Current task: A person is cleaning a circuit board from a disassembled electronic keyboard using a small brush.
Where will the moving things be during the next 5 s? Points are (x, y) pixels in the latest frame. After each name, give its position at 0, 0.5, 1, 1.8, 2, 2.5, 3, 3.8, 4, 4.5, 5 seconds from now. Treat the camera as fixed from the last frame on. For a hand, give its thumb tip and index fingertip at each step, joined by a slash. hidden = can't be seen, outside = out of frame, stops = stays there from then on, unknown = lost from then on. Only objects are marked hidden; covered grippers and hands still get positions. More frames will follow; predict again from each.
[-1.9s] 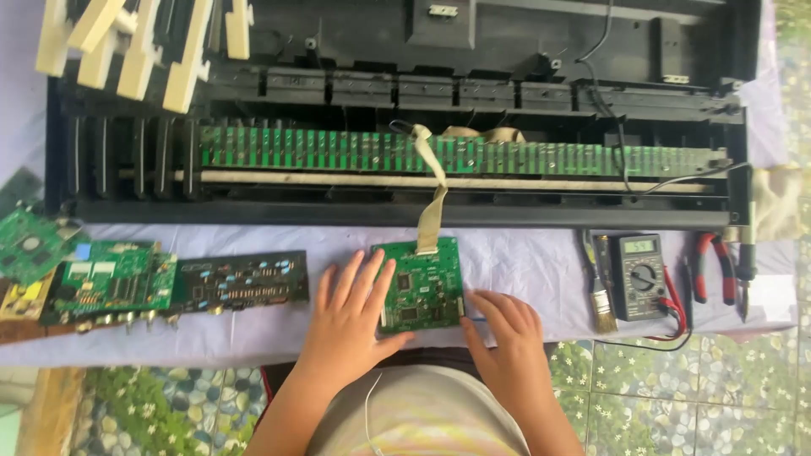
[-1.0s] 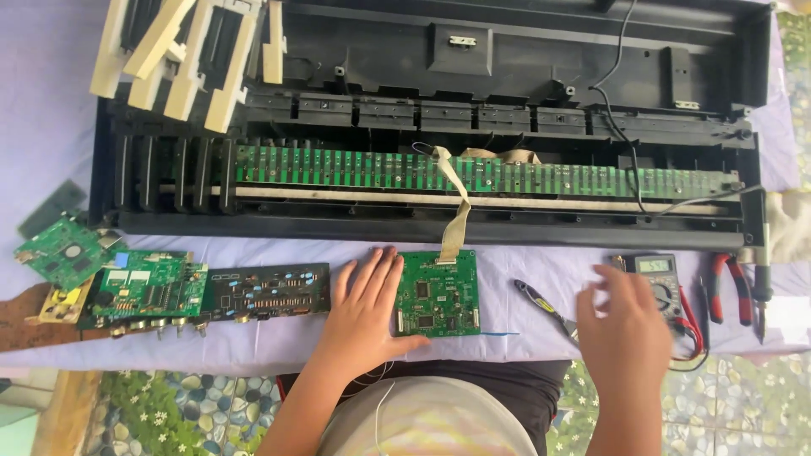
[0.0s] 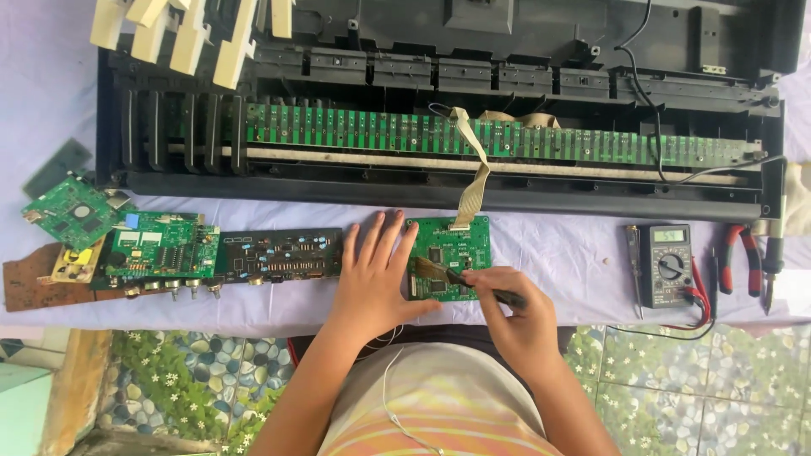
small black-handled brush: (466, 281) (497, 275) (482, 263) (464, 265) (460, 266) (464, 271) (463, 268) (459, 264) (459, 267) (510, 266) (488, 282)
block of black piano keys: (185, 130) (185, 130) (185, 130) (185, 130) (185, 130) (140, 78) (173, 54) outside outside (202, 25) (202, 25)
left hand: (442, 305)/(414, 225) (444, 303)/(418, 226) (444, 304)/(418, 226) (359, 243)/(320, 175) (255, 151)/(139, 105) (169, 108)/(135, 87) (203, 95)/(170, 56) outside outside (439, 296)/(411, 216) (445, 305)/(414, 233)
right hand: (483, 287)/(481, 288) (502, 285)/(497, 282) (486, 268)/(481, 264) (471, 311)/(455, 308) (471, 309)/(454, 308) (476, 309)/(461, 308) (477, 310)/(461, 307) (472, 309)/(451, 307) (469, 310)/(450, 308) (527, 276)/(515, 265) (509, 311)/(492, 300)

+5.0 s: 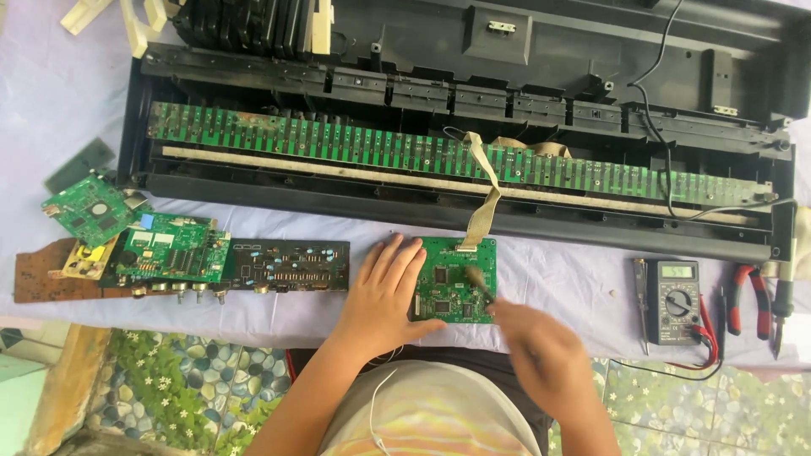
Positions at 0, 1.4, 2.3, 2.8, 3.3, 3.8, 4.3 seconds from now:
small black-handled brush: (494, 304) (472, 346) (542, 334) (517, 313) (528, 305) (536, 298) (506, 293)
left hand: (449, 325)/(421, 251) (422, 283)/(424, 252) (425, 286)/(425, 256) (402, 283)/(424, 252) stops
right hand: (513, 335)/(497, 323) (499, 382)/(486, 380) (551, 358)/(540, 359) (533, 323)/(523, 322) (551, 306)/(537, 302) (547, 303)/(529, 296) (523, 300)/(503, 296)

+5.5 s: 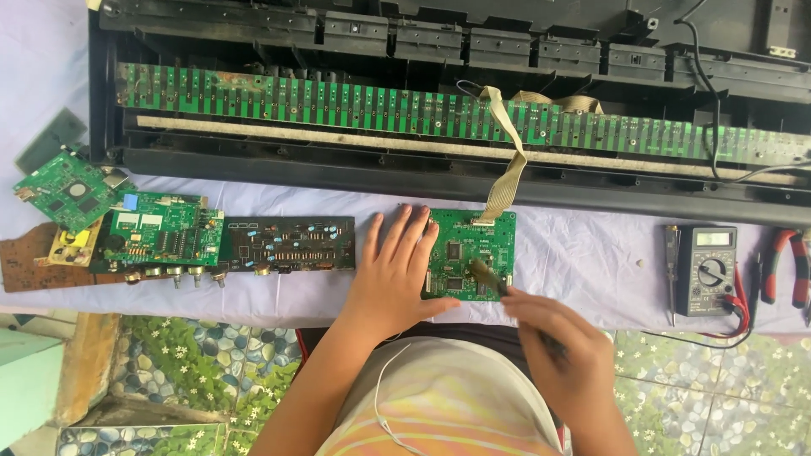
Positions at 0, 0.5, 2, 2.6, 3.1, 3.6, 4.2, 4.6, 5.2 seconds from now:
small black-handled brush: (509, 298) (527, 281) (518, 265) (549, 243) (576, 221) (490, 265) (471, 278) (455, 254) (461, 270)
left hand: (461, 302)/(433, 225) (461, 302)/(433, 224) (461, 301)/(433, 226) (463, 302)/(436, 226) (454, 303)/(437, 229) (454, 301)/(427, 249) (453, 299)/(425, 255) (454, 299)/(423, 256) (456, 300)/(429, 225)
right hand: (526, 317)/(507, 316) (535, 322)/(508, 322) (540, 305)/(520, 321) (567, 250)/(556, 255) (597, 220)/(595, 214) (494, 282)/(480, 268) (478, 281)/(463, 267) (461, 272)/(440, 265) (475, 311)/(449, 303)

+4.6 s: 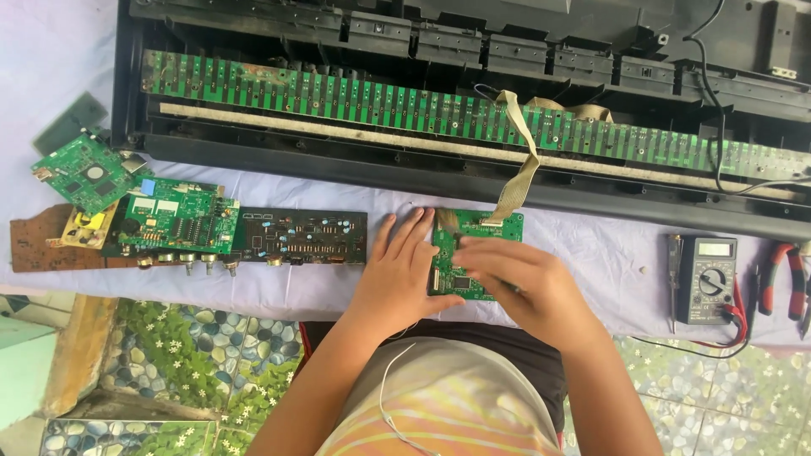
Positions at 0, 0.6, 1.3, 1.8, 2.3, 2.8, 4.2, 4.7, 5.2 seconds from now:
small black-handled brush: (471, 251) (476, 267) (484, 296) (515, 316) (547, 310) (543, 315) (588, 252) (585, 232) (582, 238)
left hand: (462, 298)/(434, 254) (465, 299)/(442, 224) (465, 299)/(452, 227) (471, 302)/(463, 231) (466, 298)/(460, 235) (462, 296)/(452, 243) (459, 300)/(460, 246) (457, 301)/(456, 250) (451, 303)/(457, 254)
right hand: (477, 269)/(456, 261) (488, 308)/(464, 298) (498, 329)/(475, 327) (525, 338)/(518, 316) (564, 308)/(575, 293) (560, 351)/(535, 340) (592, 270)/(570, 255) (591, 239)/(575, 230) (595, 240)/(582, 239)

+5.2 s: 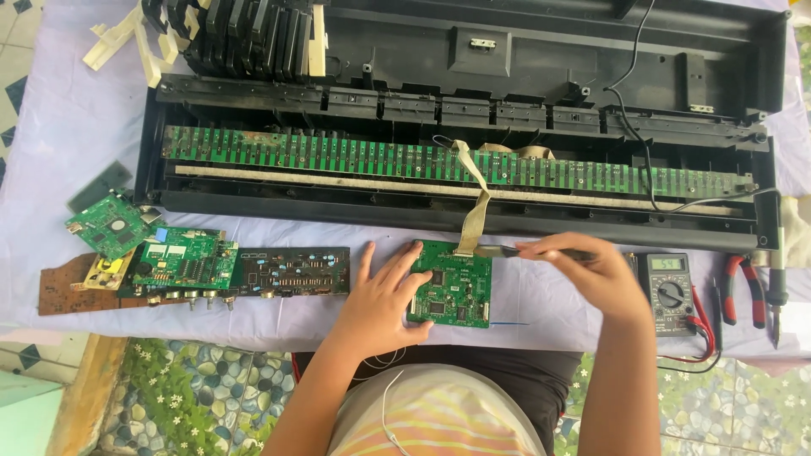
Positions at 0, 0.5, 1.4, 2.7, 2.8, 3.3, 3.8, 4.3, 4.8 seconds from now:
small black-handled brush: (530, 253) (503, 279) (444, 275) (455, 302) (454, 314) (460, 312) (512, 335) (492, 363) (497, 340)
left hand: (427, 324)/(429, 278) (432, 319)/(429, 273) (435, 317)/(416, 278) (438, 321)/(425, 260) (438, 322)/(426, 261) (409, 292)/(428, 265) (408, 289)/(427, 265) (424, 293)/(426, 265) (420, 287)/(426, 265)
right hand: (540, 254)/(529, 254) (519, 275)/(508, 277) (454, 293)/(434, 294) (465, 320)/(446, 309) (462, 339)/(447, 331) (472, 309)/(459, 296) (536, 340)/(525, 323) (513, 390)/(496, 373) (534, 340)/(517, 326)

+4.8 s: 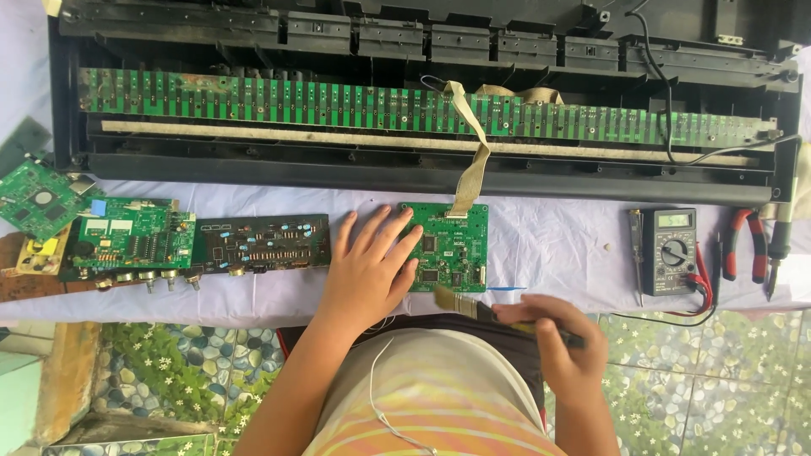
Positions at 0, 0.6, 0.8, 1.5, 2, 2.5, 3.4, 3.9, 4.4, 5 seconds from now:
small black-handled brush: (501, 317) (507, 304) (515, 309) (516, 307) (514, 305) (517, 293) (507, 289) (500, 314) (497, 319) (480, 312)
right hand: (542, 318)/(522, 300) (530, 320)/(511, 302) (543, 324)/(521, 309) (542, 320)/(517, 308) (527, 332)/(509, 311) (521, 324)/(503, 302) (513, 322)/(488, 319) (510, 338)/(493, 332) (507, 338)/(494, 336) (489, 339)/(471, 337)

